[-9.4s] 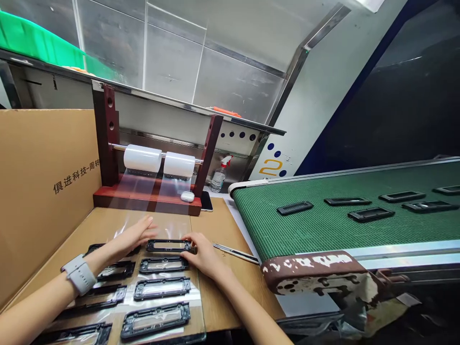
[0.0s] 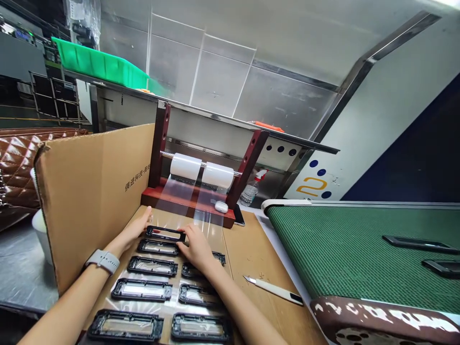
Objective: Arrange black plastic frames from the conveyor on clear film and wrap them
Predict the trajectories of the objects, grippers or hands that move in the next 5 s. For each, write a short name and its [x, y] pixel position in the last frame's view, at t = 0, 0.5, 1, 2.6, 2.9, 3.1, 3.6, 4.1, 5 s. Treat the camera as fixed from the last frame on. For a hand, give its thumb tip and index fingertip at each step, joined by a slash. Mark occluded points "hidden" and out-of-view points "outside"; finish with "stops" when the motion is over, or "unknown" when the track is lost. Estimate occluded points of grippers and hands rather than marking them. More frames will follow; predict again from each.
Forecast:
utility knife: [274, 289] [274, 289] [262, 287] [266, 260] [202, 279] [152, 298] [132, 298] [146, 303] [186, 307]
left hand: [155, 210]/[158, 216] [162, 242]/[163, 228] [161, 252]/[159, 233] unknown
right hand: [180, 243]/[176, 233] [178, 240]/[175, 231] [265, 280]/[252, 275] [262, 257]/[260, 254] [211, 284]/[200, 271] [161, 323]/[149, 294] [147, 313]/[132, 294] [160, 340]/[145, 298] [203, 318]/[188, 302]

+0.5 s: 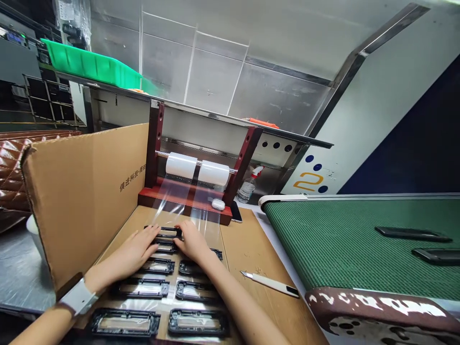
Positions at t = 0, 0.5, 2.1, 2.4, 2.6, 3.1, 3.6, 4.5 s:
utility knife: [270, 283] [258, 281] [261, 255] [197, 274] [149, 295] [129, 295] [143, 299] [182, 302]
left hand: [160, 240]/[160, 227] [159, 250]/[157, 232] unknown
right hand: [176, 238]/[172, 229] [262, 274]/[249, 270] [256, 252]/[256, 250] [207, 280]/[196, 267] [159, 318]/[146, 291] [145, 310]/[129, 292] [158, 336]/[142, 295] [200, 313]/[184, 298]

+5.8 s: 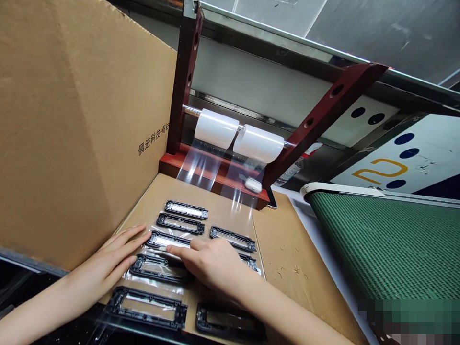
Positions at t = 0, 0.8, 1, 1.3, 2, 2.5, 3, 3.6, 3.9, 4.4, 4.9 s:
utility knife: [172, 251] [211, 266] [221, 269] [211, 238] [205, 233] [175, 232] [179, 232] [209, 240] [225, 246] [188, 215] [180, 214]
left hand: [135, 253]/[151, 231] [134, 253]/[150, 229] [135, 252]/[149, 228] [145, 253]/[152, 227] [147, 249]/[153, 227] [150, 230]/[156, 215] [147, 230]/[157, 215] [148, 230]/[155, 215] [147, 230]/[154, 215] [154, 210]/[162, 200] [154, 213]/[165, 204]
right hand: [183, 257]/[169, 248] [224, 269]/[209, 259] [237, 270]/[220, 262] [222, 248]/[207, 236] [215, 241]/[201, 229] [182, 231]/[169, 224] [189, 232]/[177, 227] [219, 241]/[205, 235] [237, 244]/[222, 240] [193, 217]/[183, 208] [186, 214]/[175, 206]

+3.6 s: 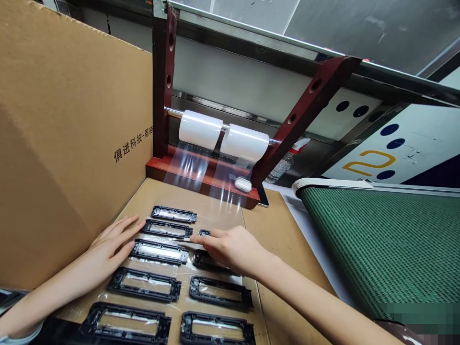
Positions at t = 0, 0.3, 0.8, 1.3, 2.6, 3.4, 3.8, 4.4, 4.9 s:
utility knife: [197, 244] [213, 250] [175, 220] [167, 219] [195, 225] [229, 244] [220, 250] [226, 252] [227, 253]
left hand: [133, 238]/[143, 221] [132, 239]/[141, 221] [141, 217]/[150, 206] [142, 219]/[153, 209] [142, 218]/[153, 208] [170, 237]/[177, 220] [193, 251]/[202, 234] [192, 252]/[200, 232] [200, 236]/[201, 229]
right hand: [207, 244]/[193, 239] [225, 247]/[210, 243] [180, 221]/[169, 213] [173, 219]/[162, 211] [202, 223]/[190, 219] [237, 243]/[222, 232] [227, 253]/[213, 241] [235, 255]/[220, 244] [237, 256]/[223, 246]

